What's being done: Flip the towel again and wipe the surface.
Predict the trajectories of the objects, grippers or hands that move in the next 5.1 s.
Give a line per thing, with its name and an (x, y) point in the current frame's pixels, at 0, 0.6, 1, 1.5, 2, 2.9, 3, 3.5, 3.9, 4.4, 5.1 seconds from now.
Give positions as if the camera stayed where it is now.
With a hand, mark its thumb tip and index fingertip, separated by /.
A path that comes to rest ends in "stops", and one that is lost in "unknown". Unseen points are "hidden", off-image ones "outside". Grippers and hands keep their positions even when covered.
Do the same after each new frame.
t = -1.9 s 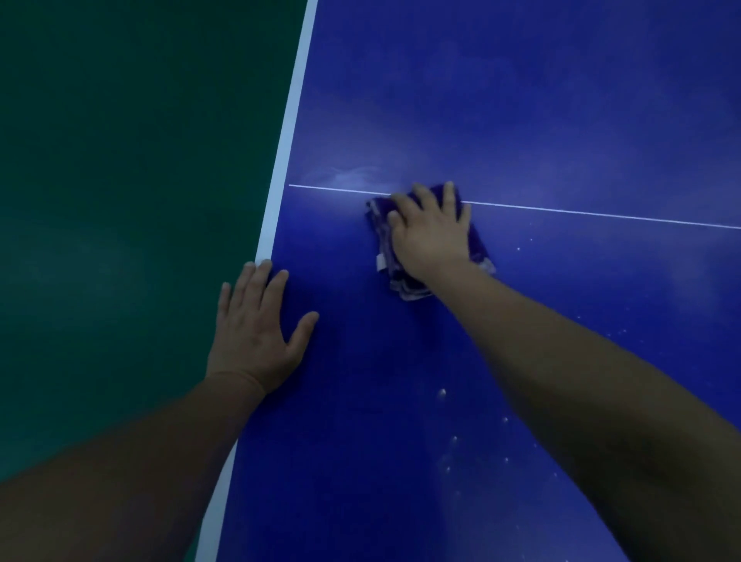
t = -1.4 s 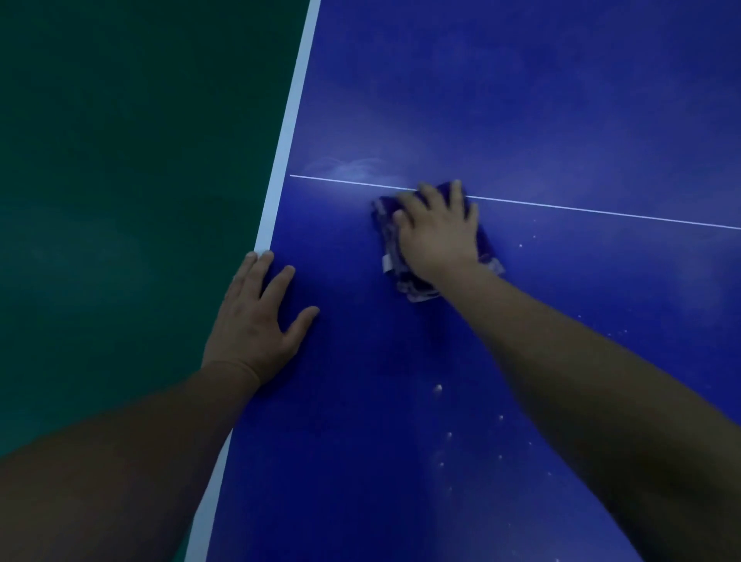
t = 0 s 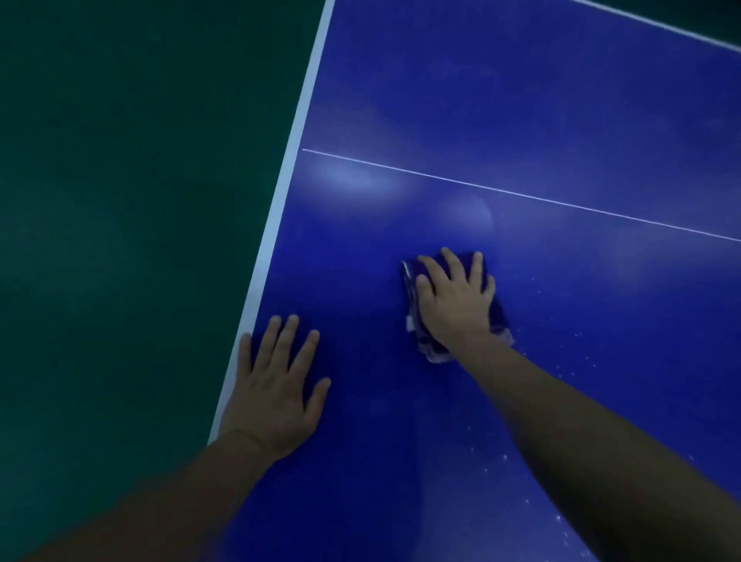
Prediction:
folded dark purple towel: (455, 306) (450, 303) (481, 368) (485, 419) (489, 517) outside outside outside outside outside (548, 403)
left hand: (323, 380)/(310, 335) (323, 381)/(311, 335) (326, 381)/(314, 336) (330, 489)/(322, 429) (338, 548)/(335, 488) outside outside outside outside outside/(404, 531) (417, 459)/(413, 414)
right hand: (422, 274)/(423, 256) (417, 274)/(419, 253) (444, 338)/(440, 311) (447, 388)/(444, 353) (438, 491)/(432, 442) outside outside outside/(520, 528) outside (545, 535)/(530, 491) (519, 365)/(521, 341)

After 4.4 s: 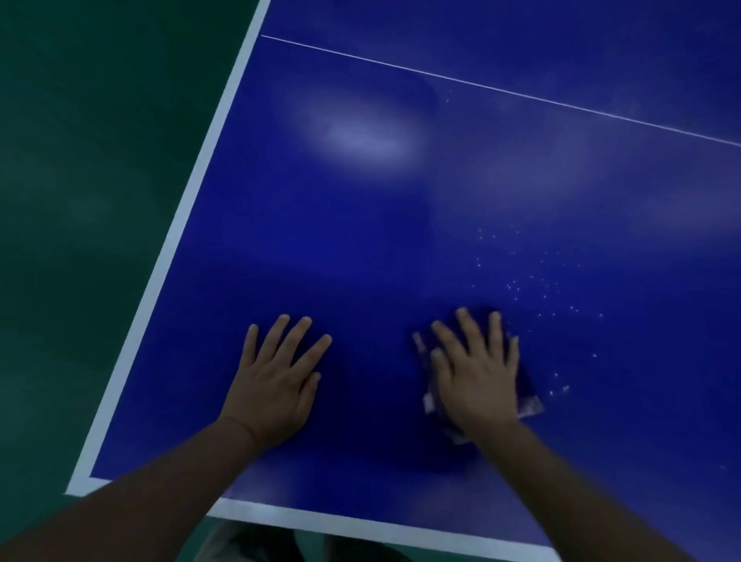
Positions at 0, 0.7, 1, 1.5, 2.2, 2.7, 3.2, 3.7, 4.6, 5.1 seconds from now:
folded dark purple towel: (477, 375) (464, 256) (456, 299) (465, 247) (499, 164) (486, 127) (466, 105) (511, 121) (549, 135) (545, 128)
left hand: (314, 374)/(319, 342) (331, 280)/(338, 257) (340, 264)/(348, 243) (360, 226)/(368, 203) (388, 183)/(387, 165) (396, 159)/(396, 142) (398, 156)/(397, 139) (428, 158)/(424, 143) (447, 191)/(446, 173) (434, 229)/(433, 215)
right hand: (438, 350)/(437, 327) (438, 220)/(448, 206) (422, 283)/(421, 266) (432, 223)/(433, 212) (473, 128)/(477, 123) (464, 90)/(469, 86) (437, 72)/(438, 68) (487, 88)/(489, 84) (529, 101)/(531, 97) (527, 93)/(530, 89)

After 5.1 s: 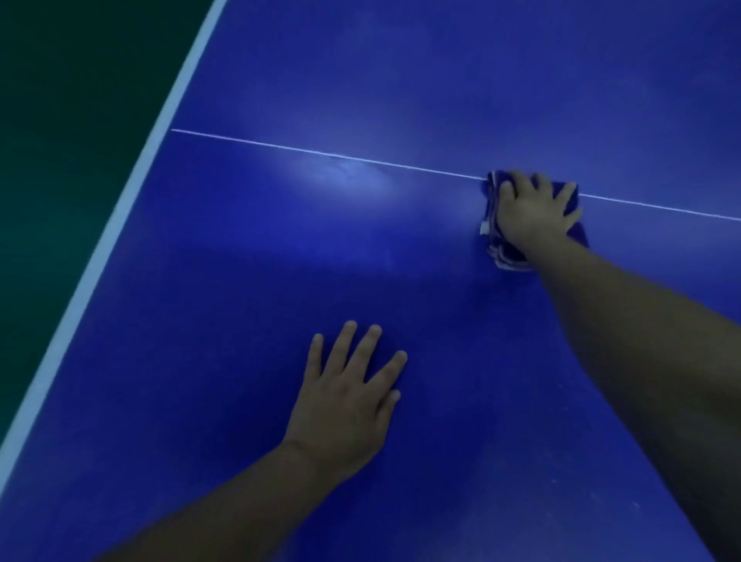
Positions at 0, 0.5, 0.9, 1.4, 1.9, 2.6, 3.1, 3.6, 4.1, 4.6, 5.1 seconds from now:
folded dark purple towel: (534, 221) (566, 338) (555, 466) outside outside outside outside outside outside outside outside
left hand: (391, 392)/(393, 357) (394, 443)/(390, 402) (388, 503)/(381, 451) outside/(368, 501) outside outside outside outside outside outside outside
right hand: (507, 182)/(511, 172) (514, 305)/(506, 282) (499, 470)/(474, 434) outside outside outside outside outside outside outside outside

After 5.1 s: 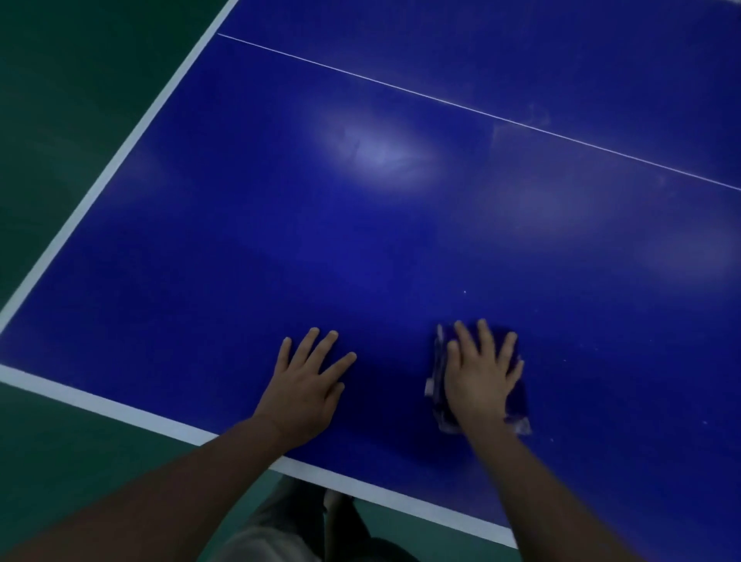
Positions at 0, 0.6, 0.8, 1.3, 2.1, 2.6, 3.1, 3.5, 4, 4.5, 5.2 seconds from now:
folded dark purple towel: (478, 379) (489, 310) (441, 331) (458, 278) (528, 224) (519, 188) (487, 168) (510, 198) (520, 183) (492, 163) (509, 185)
left hand: (339, 383)/(348, 357) (358, 317)/(369, 295) (364, 300)/(374, 281) (388, 262)/(396, 246) (406, 231)/(410, 218) (428, 206)/(430, 194) (425, 211)/(418, 203) stops
right hand: (455, 342)/(456, 326) (473, 273)/(483, 262) (413, 302)/(418, 288) (432, 256)/(435, 243) (510, 193)/(516, 186) (503, 157)/(509, 149) (460, 145)/(459, 135) (485, 176)/(487, 169) (499, 159)/(500, 153) (466, 144)/(462, 140) (484, 162)/(482, 162)

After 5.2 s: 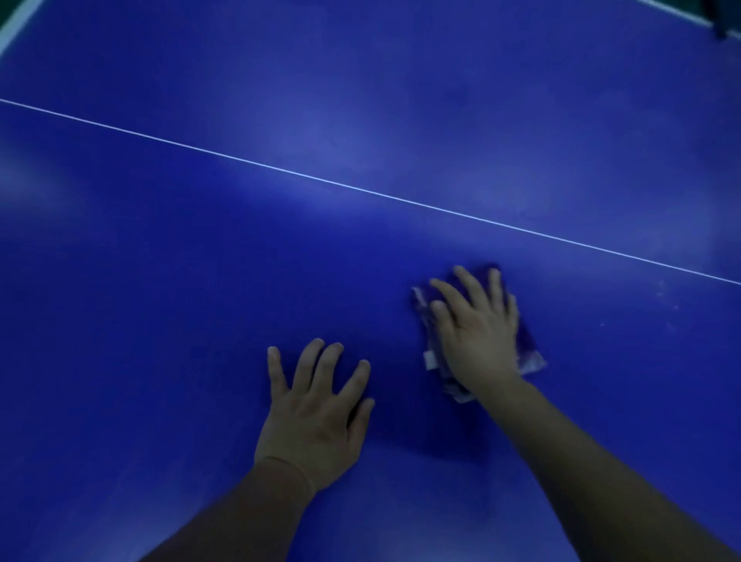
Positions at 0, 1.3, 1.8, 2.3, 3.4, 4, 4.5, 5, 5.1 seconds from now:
folded dark purple towel: (477, 334) (584, 323) (584, 424) (573, 511) outside outside outside outside outside
left hand: (362, 402)/(354, 371) (419, 472)/(403, 423) (417, 473)/(405, 423) (414, 561)/(391, 497) outside outside outside outside outside
right hand: (438, 302)/(435, 285) (557, 283)/(555, 267) (537, 391)/(523, 360) (522, 483)/(506, 438) outside outside outside outside outside

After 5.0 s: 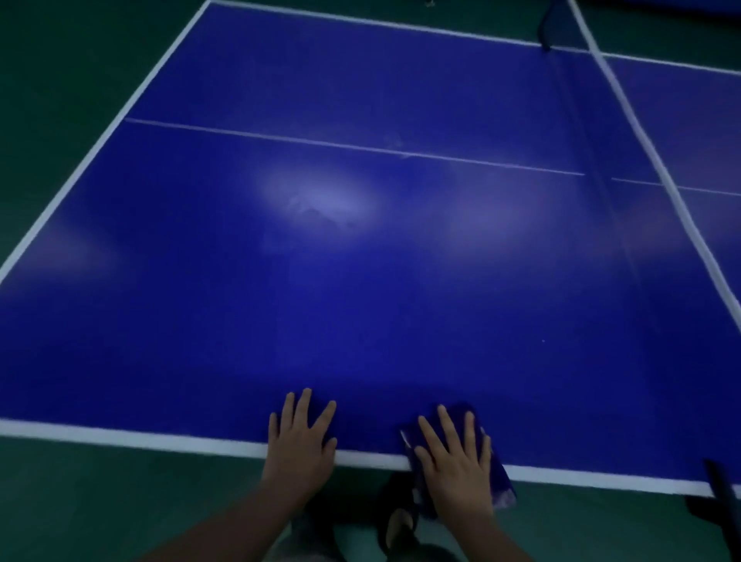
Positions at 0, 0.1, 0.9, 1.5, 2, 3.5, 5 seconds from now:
folded dark purple towel: (457, 463) (476, 447) (479, 385) (476, 376) (488, 325) (458, 282) (460, 178)
left hand: (335, 435)/(330, 395) (343, 435)/(336, 396) (399, 427)/(385, 391) (400, 413)/(390, 377) (399, 359)/(397, 329) (402, 231)/(405, 219) (408, 222)/(403, 212)
right hand: (420, 445)/(423, 415) (440, 425)/(444, 396) (438, 383)/(438, 353) (438, 363)/(437, 342) (462, 298)/(467, 286) (432, 277)/(427, 267) (440, 159)/(442, 152)

